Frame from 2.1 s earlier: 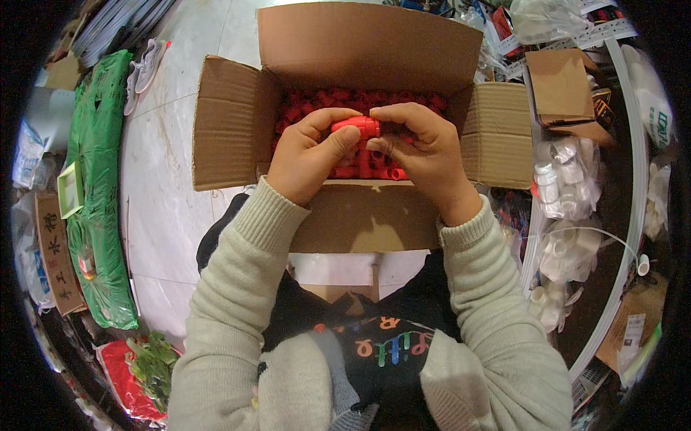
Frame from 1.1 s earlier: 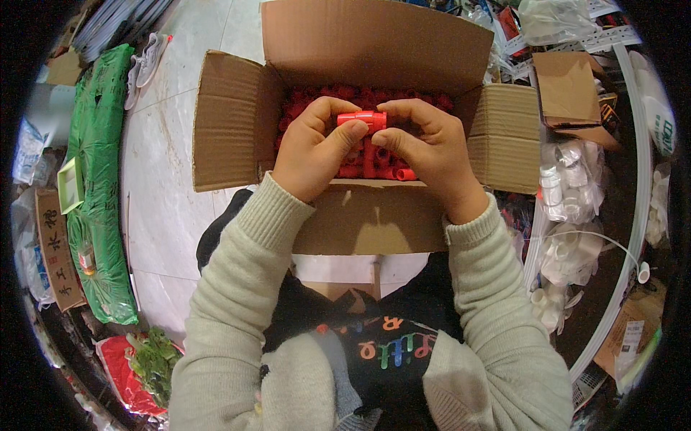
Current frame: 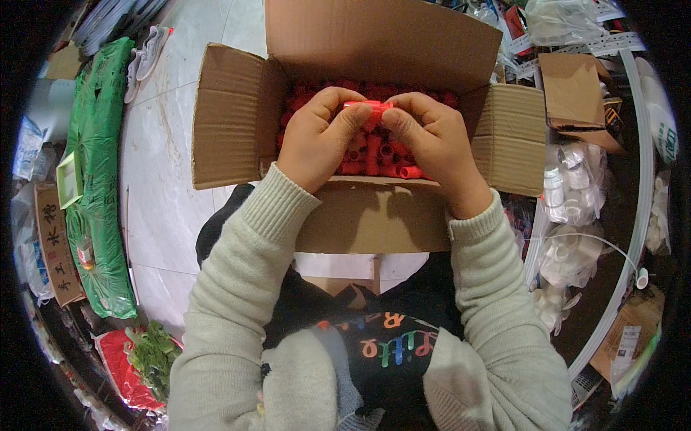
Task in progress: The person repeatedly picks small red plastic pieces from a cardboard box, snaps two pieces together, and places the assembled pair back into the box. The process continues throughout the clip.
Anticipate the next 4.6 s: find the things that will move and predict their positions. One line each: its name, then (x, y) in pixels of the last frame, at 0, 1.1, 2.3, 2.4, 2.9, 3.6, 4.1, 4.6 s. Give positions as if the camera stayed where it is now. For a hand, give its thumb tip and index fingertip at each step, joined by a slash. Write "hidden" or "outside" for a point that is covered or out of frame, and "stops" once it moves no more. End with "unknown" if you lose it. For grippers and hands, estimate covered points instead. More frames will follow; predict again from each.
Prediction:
red plastic threaded connector: hidden hidden hidden hidden hidden hidden (353, 90) (389, 110)
red plastic ring nut: hidden hidden hidden hidden hidden hidden (368, 110) (409, 120)
left hand: (366, 107)/(367, 106) (361, 106)/(363, 96) (220, 71)/(229, 60) (216, 70)/(225, 58) (200, 66)/(209, 60) (218, 58)/(229, 52) (347, 86)/(359, 80) (371, 99)/(386, 103)
right hand: (386, 114)/(386, 112) (416, 111)/(397, 90) (306, 172)/(306, 155) (304, 171)/(305, 160) (306, 174)/(318, 157) (314, 145)/(310, 128) (361, 121)/(362, 108) (404, 137)/(416, 117)

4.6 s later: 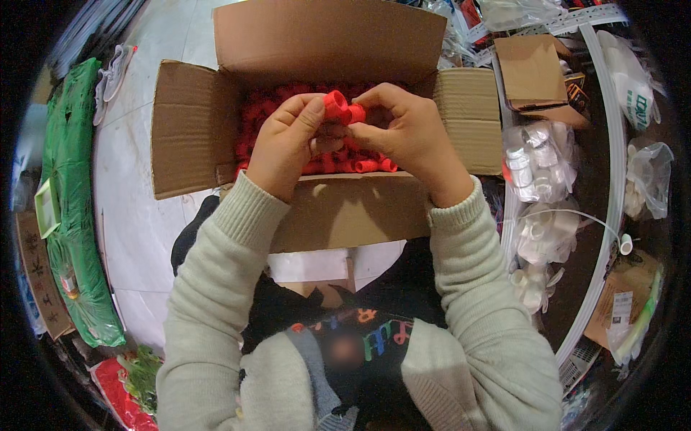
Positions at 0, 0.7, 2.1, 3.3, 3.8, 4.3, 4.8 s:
red plastic threaded connector: (335, 106) (346, 109) (327, 102) (320, 101) (341, 112) (339, 117) (358, 100)
red plastic ring nut: (355, 113) (365, 104) (351, 101) (342, 99) (351, 104) (348, 110) (371, 90)
left hand: (315, 96)/(332, 99) (330, 103)/(342, 100) (330, 107)/(331, 87) (324, 109)/(325, 89) (329, 119)/(327, 106) (326, 120)/(325, 110) (337, 144)/(339, 145)
right hand: (352, 130)/(362, 109) (360, 124)/(367, 92) (392, 162)/(337, 126) (344, 115)/(343, 78) (347, 120)/(348, 92) (346, 123)/(346, 100) (367, 96)/(368, 83)

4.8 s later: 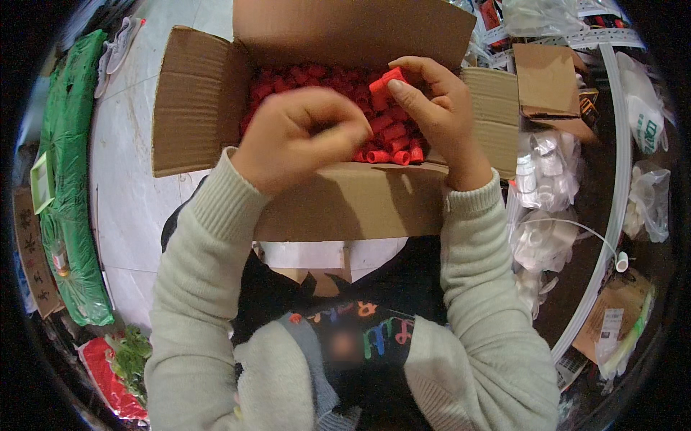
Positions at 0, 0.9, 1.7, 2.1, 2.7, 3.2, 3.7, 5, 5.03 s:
red plastic threaded connector: hidden hidden hidden hidden hidden (326, 97) (347, 105) (352, 104) (343, 102)
red plastic ring nut: hidden hidden hidden hidden hidden (375, 112) (372, 109) (363, 105) (364, 102)
left hand: (358, 132)/(359, 132) (100, 403)/outside unknown
right hand: (391, 85)/(392, 71) (344, 109)/(346, 97) (311, 119)/(327, 113) (316, 108)/(325, 97) (302, 117)/(301, 102) (348, 114)/(352, 90) (368, 126)/(372, 95) (364, 119)/(369, 94) (365, 118)/(370, 93)

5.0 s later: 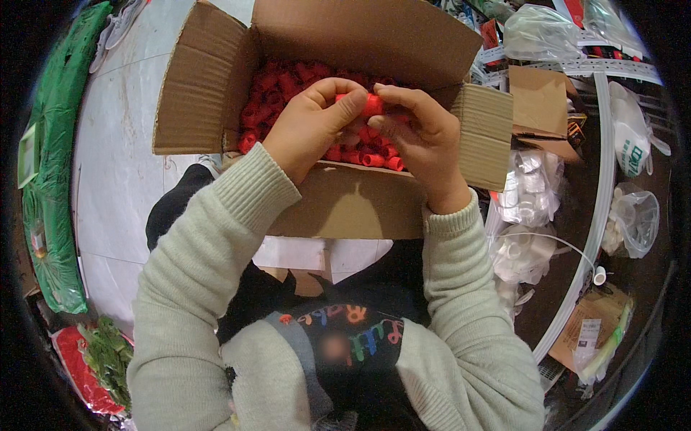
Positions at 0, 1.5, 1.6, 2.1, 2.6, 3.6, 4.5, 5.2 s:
red plastic threaded connector: (352, 102) (356, 97) (357, 97) (362, 103) (358, 101) (366, 95) (365, 96) hidden
left hand: (358, 91)/(364, 98) (363, 91)/(366, 89) (361, 88)/(366, 94) (364, 76)/(363, 107) (358, 72)/(367, 103) (358, 85)/(367, 81) (359, 81)/(365, 83) (396, 224)/(371, 212)
right hand: (373, 120)/(382, 96) (379, 112)/(384, 92) (377, 115)/(383, 92) (377, 117)/(385, 95) (372, 118)/(382, 93) (418, 97)/(384, 85) (377, 110)/(378, 83) (308, 108)/(307, 91)

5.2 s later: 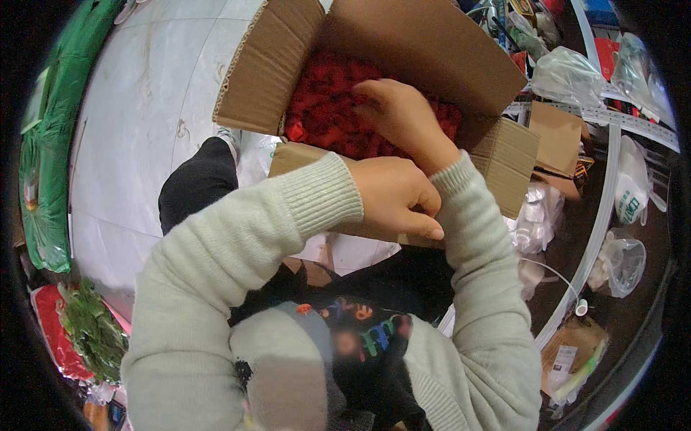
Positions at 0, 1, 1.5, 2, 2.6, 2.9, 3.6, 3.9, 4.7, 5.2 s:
red plastic threaded connector: hidden (329, 8) (374, 22) (414, 91) (426, 122) (423, 122) (415, 105) (420, 114) (416, 114) hidden
red plastic ring nut: hidden hidden hidden (459, 114) (444, 127) (439, 128) (435, 115) (439, 123) (435, 121) hidden
left hand: (436, 235)/(411, 220) outside (385, 30)/(383, 21) (407, 78)/(418, 88) (425, 103)/(429, 122) (432, 98)/(421, 133) (424, 118)/(429, 97) (431, 128)/(436, 106) (430, 124)/(433, 104) (438, 174)/(430, 165)
right hand: (359, 107)/(360, 90) (336, 102)/(340, 97) (315, 111)/(311, 105) (456, 123)/(468, 97) (435, 142)/(450, 115) (435, 141)/(448, 122) (460, 174)/(433, 144) (470, 128)/(445, 113) (451, 129)/(451, 101) (428, 129)/(441, 111)

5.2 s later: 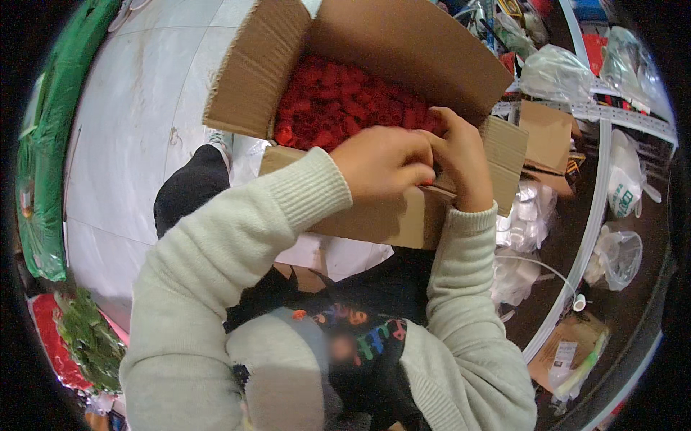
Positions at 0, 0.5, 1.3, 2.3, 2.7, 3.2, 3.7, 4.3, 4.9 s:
left hand: (425, 174)/(418, 165) (422, 235)/(398, 218) (418, 230)/(396, 215) (416, 237)/(393, 220) (415, 237)/(395, 217) (414, 239)/(396, 219) (411, 238)/(397, 219) (410, 239)/(395, 219) (419, 110)/(411, 99)
right hand: (416, 130)/(428, 112) (323, 97)/(311, 82) (405, 112)/(416, 110) (407, 98)/(422, 100) (348, 111)/(347, 105) (337, 117)/(330, 111) (341, 106)/(335, 96) (314, 123)/(316, 109) (407, 112)/(413, 101)

